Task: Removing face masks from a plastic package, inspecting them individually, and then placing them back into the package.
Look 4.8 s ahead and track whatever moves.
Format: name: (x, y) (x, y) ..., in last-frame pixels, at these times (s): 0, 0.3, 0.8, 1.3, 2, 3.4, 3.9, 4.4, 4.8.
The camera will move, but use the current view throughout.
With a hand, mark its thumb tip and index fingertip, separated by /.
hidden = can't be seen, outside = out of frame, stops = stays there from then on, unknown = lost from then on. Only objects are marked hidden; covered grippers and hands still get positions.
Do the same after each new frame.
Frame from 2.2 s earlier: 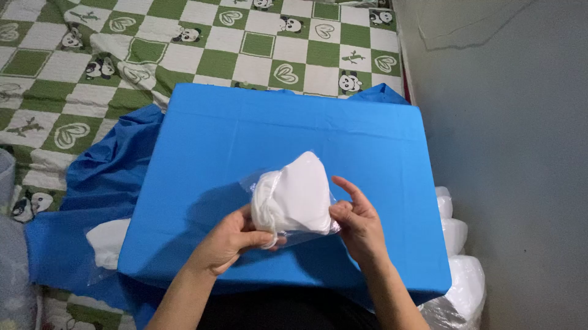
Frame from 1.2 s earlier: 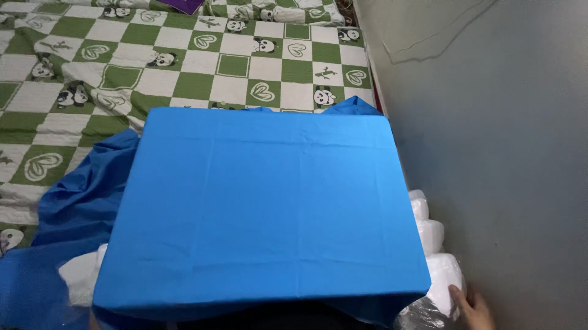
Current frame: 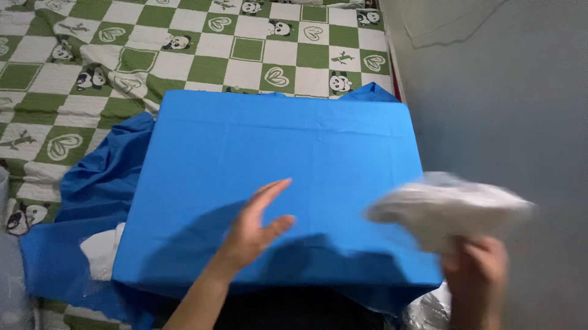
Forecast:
clear plastic bag: (446, 213) (343, 203) (291, 138) (214, 147) (210, 139) stops
stack of white masks: (450, 213) (343, 203) (319, 202) (376, 173) (386, 166) (380, 170) stops
left hand: (291, 218)/(289, 183) (326, 199)/(327, 184) (255, 109)/(260, 112) (225, 134)/(187, 100) (249, 160)/(236, 135) (268, 192)/(270, 186) (270, 197)/(274, 188) (266, 194)/(272, 188) (275, 196)/(272, 186)
right hand: (457, 253)/(458, 263) (348, 217)/(355, 196) (332, 213)/(341, 187) (389, 171)/(399, 155) (405, 164)/(423, 149) (330, 201)/(327, 192) (281, 224)/(294, 184) (281, 232)/(288, 190) (408, 179)/(419, 166)

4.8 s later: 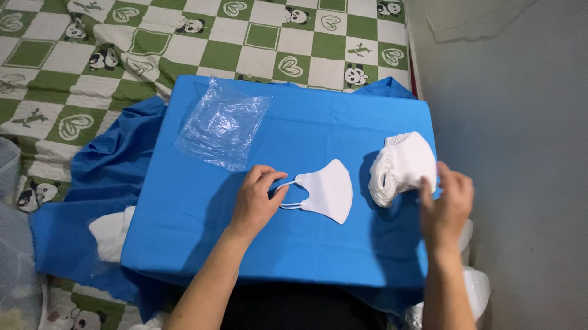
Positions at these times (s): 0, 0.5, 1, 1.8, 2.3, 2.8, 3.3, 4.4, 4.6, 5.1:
white face mask: hidden (414, 161) (426, 165) (331, 191) (327, 192) (328, 191) (335, 202) (335, 202) hidden hidden
white face mask: hidden hidden hidden hidden hidden hidden hidden (351, 181) (341, 187) (331, 192)
left hand: (287, 187)/(285, 177) (284, 183)/(283, 177) (281, 182)/(282, 173) (285, 183)/(291, 173) (286, 188)/(289, 178) (287, 187)/(287, 178) (289, 185)/(284, 169) (309, 193)/(299, 157) (292, 182)/(293, 163) (290, 184)/(295, 174)
right hand: (425, 179)/(438, 166) (425, 172)/(441, 169) (453, 174)/(455, 170) (357, 204)/(359, 184) (348, 203)/(346, 188) (352, 205)/(344, 191) (434, 181)/(448, 167) (380, 199)/(384, 188) (365, 204)/(375, 180) (357, 207)/(357, 187)

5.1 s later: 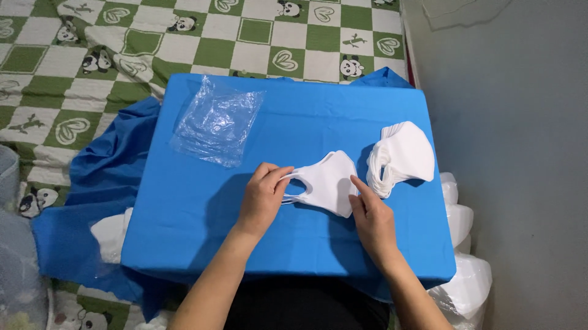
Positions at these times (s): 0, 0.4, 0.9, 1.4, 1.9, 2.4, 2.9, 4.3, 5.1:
white face mask: hidden hidden hidden (407, 149) (406, 149) (339, 182) (322, 183) (326, 186) (326, 186)
white face mask: hidden hidden hidden hidden hidden hidden hidden (408, 148) (374, 161)
left hand: (287, 179)/(291, 168) (287, 185)/(290, 173) (286, 185)/(286, 172) (290, 180)/(281, 168) (295, 175)/(294, 162) (292, 170)/(298, 158) (287, 184)/(290, 171) (292, 179)/(286, 168) (320, 186)/(301, 146)
right hand: (355, 198)/(354, 178) (347, 197)/(342, 179) (351, 199)/(348, 182) (413, 163)/(439, 154) (430, 168)/(430, 168) (364, 201)/(374, 175) (346, 200)/(345, 179) (410, 168)/(438, 148) (401, 187)/(405, 171)

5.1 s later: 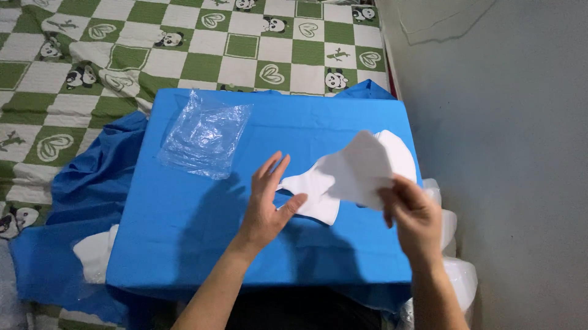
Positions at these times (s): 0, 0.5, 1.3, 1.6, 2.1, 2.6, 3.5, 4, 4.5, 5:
white face mask: (358, 170) (322, 188) (316, 192) (313, 192) (314, 191) (314, 191) (314, 191) hidden hidden hidden
white face mask: hidden hidden hidden hidden hidden hidden (389, 152) (329, 180) (316, 188) (314, 188)
left hand: (307, 196)/(288, 158) (276, 186)/(280, 175) (278, 190)/(281, 180) (277, 195)/(280, 182) (276, 192)/(277, 181) (283, 190)/(275, 178) (277, 182)/(274, 172) (288, 189)/(289, 170) (272, 183)/(277, 172) (275, 188)/(279, 176)
right hand: (386, 194)/(388, 179) (346, 208)/(353, 180) (339, 208)/(338, 188) (334, 207)/(330, 191) (337, 208)/(333, 191) (404, 169)/(425, 153) (413, 161)/(418, 160) (354, 200)/(363, 175) (340, 204)/(345, 178) (340, 202)/(341, 180)

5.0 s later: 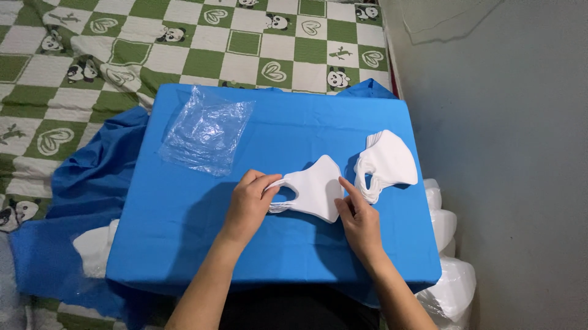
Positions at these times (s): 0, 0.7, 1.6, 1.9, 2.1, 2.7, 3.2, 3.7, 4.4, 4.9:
white face mask: hidden hidden hidden (391, 157) (392, 156) (363, 167) (320, 185) (314, 188) stops
left hand: (276, 187)/(280, 175) (276, 190)/(281, 180) (285, 188)/(277, 176) (285, 188)/(277, 176) (284, 188)/(276, 176) (291, 190)/(279, 155) (277, 183)/(280, 168) (276, 183)/(280, 173) (282, 193)/(284, 178) (278, 191)/(280, 180)
right hand: (340, 202)/(341, 180) (337, 202)/(332, 184) (400, 168)/(418, 161) (406, 168)/(419, 162) (412, 164)/(419, 168) (385, 189)/(397, 167) (344, 204)/(352, 177) (339, 205)/(343, 181) (338, 204)/(336, 184) (338, 206)/(334, 186)

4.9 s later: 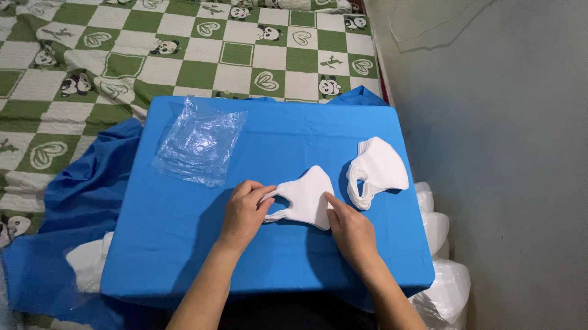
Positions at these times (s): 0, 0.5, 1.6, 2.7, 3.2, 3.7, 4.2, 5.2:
white face mask: hidden hidden (381, 162) (310, 194) stops
right hand: (331, 213)/(327, 193) (396, 181)/(415, 166) (404, 172)/(407, 173) (336, 215)/(337, 188) (335, 214)/(333, 191) (335, 214)/(334, 191) (332, 216)/(329, 194) (393, 178)/(417, 163)

